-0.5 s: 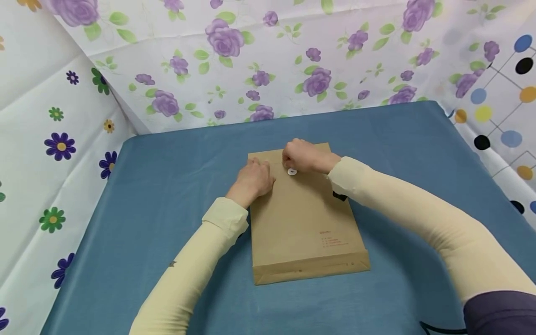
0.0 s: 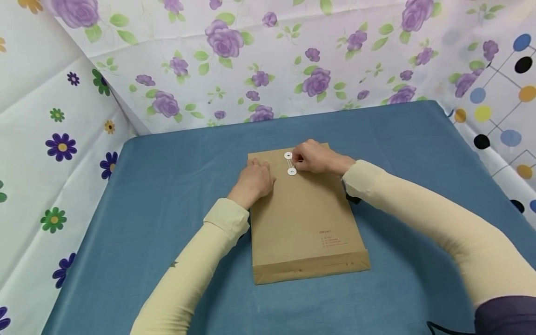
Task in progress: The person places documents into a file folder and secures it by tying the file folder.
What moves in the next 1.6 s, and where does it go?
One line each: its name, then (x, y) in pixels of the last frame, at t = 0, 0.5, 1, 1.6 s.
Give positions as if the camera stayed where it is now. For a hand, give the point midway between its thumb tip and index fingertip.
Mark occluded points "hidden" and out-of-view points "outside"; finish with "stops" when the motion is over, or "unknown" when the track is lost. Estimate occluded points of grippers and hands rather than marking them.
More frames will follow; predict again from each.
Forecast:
right hand: (293, 164) (299, 169) (300, 178) (291, 189)

